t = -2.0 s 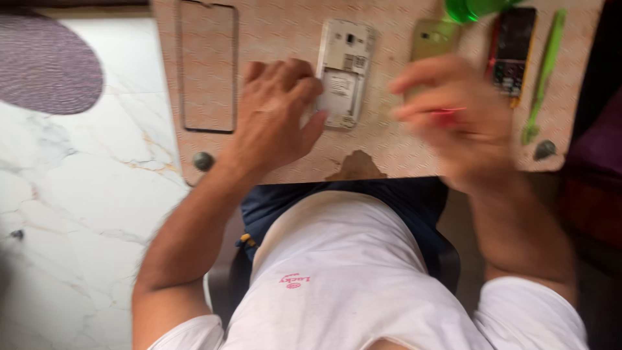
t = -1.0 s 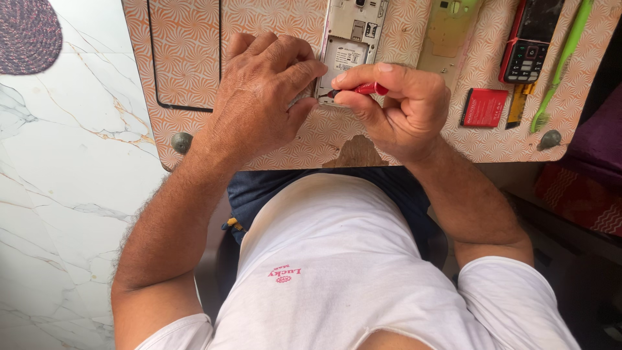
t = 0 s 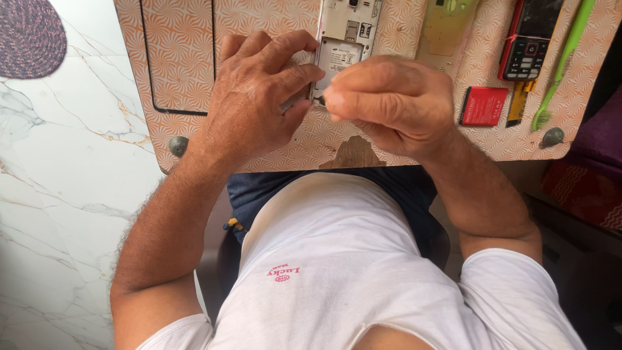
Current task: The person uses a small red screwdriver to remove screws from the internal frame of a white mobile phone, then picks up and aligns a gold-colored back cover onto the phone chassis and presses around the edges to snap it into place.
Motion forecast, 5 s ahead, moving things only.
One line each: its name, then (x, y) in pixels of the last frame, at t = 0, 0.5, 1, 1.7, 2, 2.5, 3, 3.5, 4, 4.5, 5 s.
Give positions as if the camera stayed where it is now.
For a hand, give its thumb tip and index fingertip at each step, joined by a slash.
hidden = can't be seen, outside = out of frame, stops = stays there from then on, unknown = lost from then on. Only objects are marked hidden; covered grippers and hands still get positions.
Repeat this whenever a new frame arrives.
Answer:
right hand: (325, 117)/(326, 102) (327, 119)/(329, 101) (328, 134)/(332, 115) (332, 120)/(339, 99) (336, 119)/(345, 100) (326, 117)/(327, 102) (325, 120)/(326, 106) (328, 123)/(329, 112) (334, 120)/(333, 110) (332, 120)/(331, 107) (335, 114)/(333, 99)

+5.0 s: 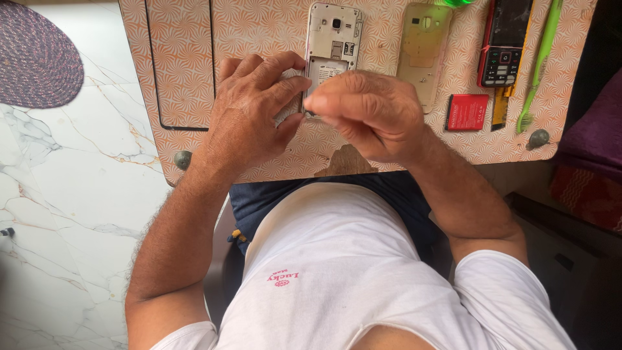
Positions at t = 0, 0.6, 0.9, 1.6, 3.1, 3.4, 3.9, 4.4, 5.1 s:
small red screwdriver: (311, 111) (314, 108) (315, 106) (343, 100) (331, 112) stops
left hand: (302, 119)/(308, 84) (299, 121)/(308, 84) (301, 123)/(308, 86) (300, 103)/(306, 86) (302, 106)/(312, 72) (301, 107)/(312, 80) (287, 96)/(289, 61) (299, 108)/(304, 81) (314, 102)/(312, 92)
right hand: (320, 123)/(316, 109) (317, 128)/(317, 113) (325, 108)/(323, 93) (341, 106)/(350, 82) (327, 92)/(323, 70) (323, 93)/(319, 68) (323, 95)/(319, 69) (338, 87)/(344, 63) (330, 95)/(333, 67)

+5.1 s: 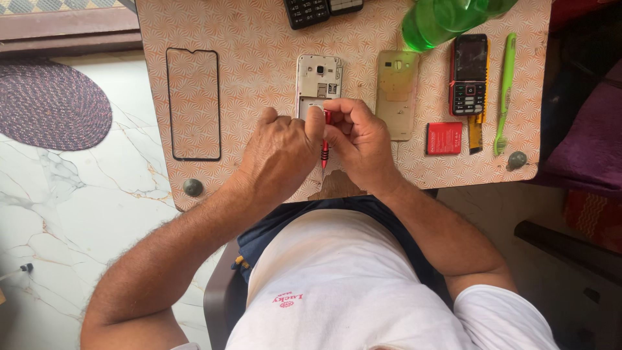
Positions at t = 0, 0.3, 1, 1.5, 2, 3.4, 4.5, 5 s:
small red screwdriver: (326, 141) (326, 140) (325, 139) (326, 150) hidden (336, 133) (328, 132) (311, 141)
white phone with open back: (319, 97) (319, 97) (319, 97) (319, 97) (319, 97) (309, 107) stops
left hand: (310, 135)/(307, 127) (312, 134)/(308, 126) (310, 134)/(307, 132) (305, 110)/(295, 79) (392, 90)/(412, 75) (290, 158)/(301, 123) (290, 153)/(301, 89) (290, 153)/(301, 89)
right hand: (323, 129)/(324, 106) (322, 128)/(325, 106) (319, 126)/(323, 102) (317, 142)/(321, 125) (350, 201)/(364, 187) (339, 137)/(361, 124) (332, 134)/(352, 120) (313, 146)/(327, 131)

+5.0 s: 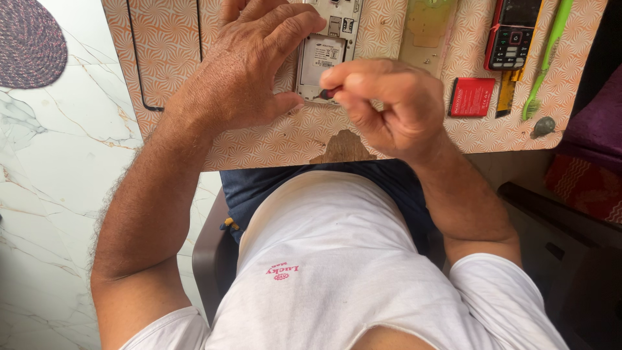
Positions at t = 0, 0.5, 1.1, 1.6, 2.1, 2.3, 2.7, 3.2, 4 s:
right hand: (333, 99)/(357, 80) (312, 128)/(317, 109) (327, 126)/(336, 102) (322, 119)/(322, 103) (329, 119)/(341, 97) (326, 114)/(334, 93) (331, 121)/(343, 99) (329, 109)/(336, 94) (331, 123)/(341, 104)

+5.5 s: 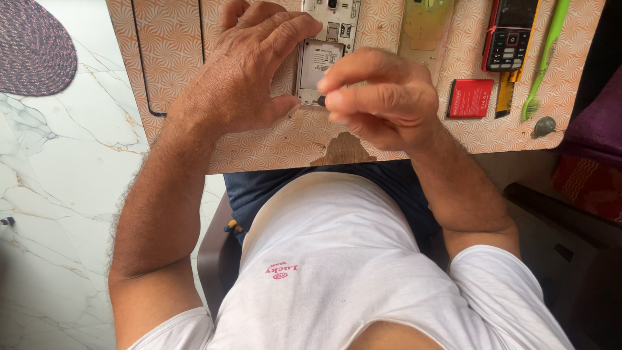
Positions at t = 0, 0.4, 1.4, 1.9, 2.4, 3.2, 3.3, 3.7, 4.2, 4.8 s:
small red screwdriver: (323, 101) (322, 100) (324, 94) (347, 98) (352, 92) (354, 78) (384, 77) (581, 61) (533, 35) (407, 4)
white phone with open back: (326, 49) (325, 48) (324, 48) (325, 48) (327, 43) (327, 43) (327, 43) (327, 43) (327, 43) (333, 79)
left hand: (292, 105)/(314, 22) (291, 104)/(314, 23) (290, 100)/(316, 23) (304, 108)/(332, 62) (310, 93)/(328, 40) (318, 92)/(325, 50) (321, 82)/(332, 24) (422, 65)/(454, 33) (339, 85)/(334, 51) (333, 114)/(312, 99)
right hand: (329, 109)/(328, 97) (328, 113)/(327, 102) (328, 102)/(329, 80) (343, 91)/(338, 63) (344, 74)/(338, 45) (346, 75)/(348, 38) (382, 59)/(394, 26) outside (546, 18)/outside (409, 6)/outside

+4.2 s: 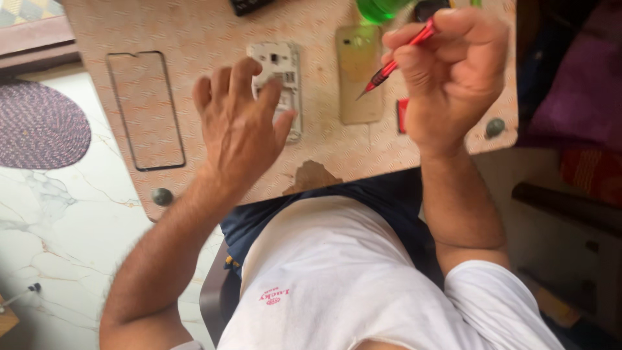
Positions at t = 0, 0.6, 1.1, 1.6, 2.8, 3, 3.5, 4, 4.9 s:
small red screwdriver: (400, 56) (310, 49) (301, 61) (297, 58) (273, 68) (283, 64) (294, 71) (293, 72) (279, 71)
white phone with open back: (277, 89) (284, 114) stops
left hand: (289, 118)/(276, 92) (287, 143)/(266, 134) (283, 137)/(262, 131) (284, 137)/(262, 130) (285, 139)/(262, 131) (285, 138)/(263, 129) stops
right hand: (404, 43)/(441, 12) (313, 50)/(340, 21) (306, 63)/(329, 36) (302, 57)/(327, 33) (280, 89)/(284, 65) (286, 71)/(292, 52) (299, 86)/(310, 63) (301, 82)/(314, 62) (282, 78)/(285, 63)

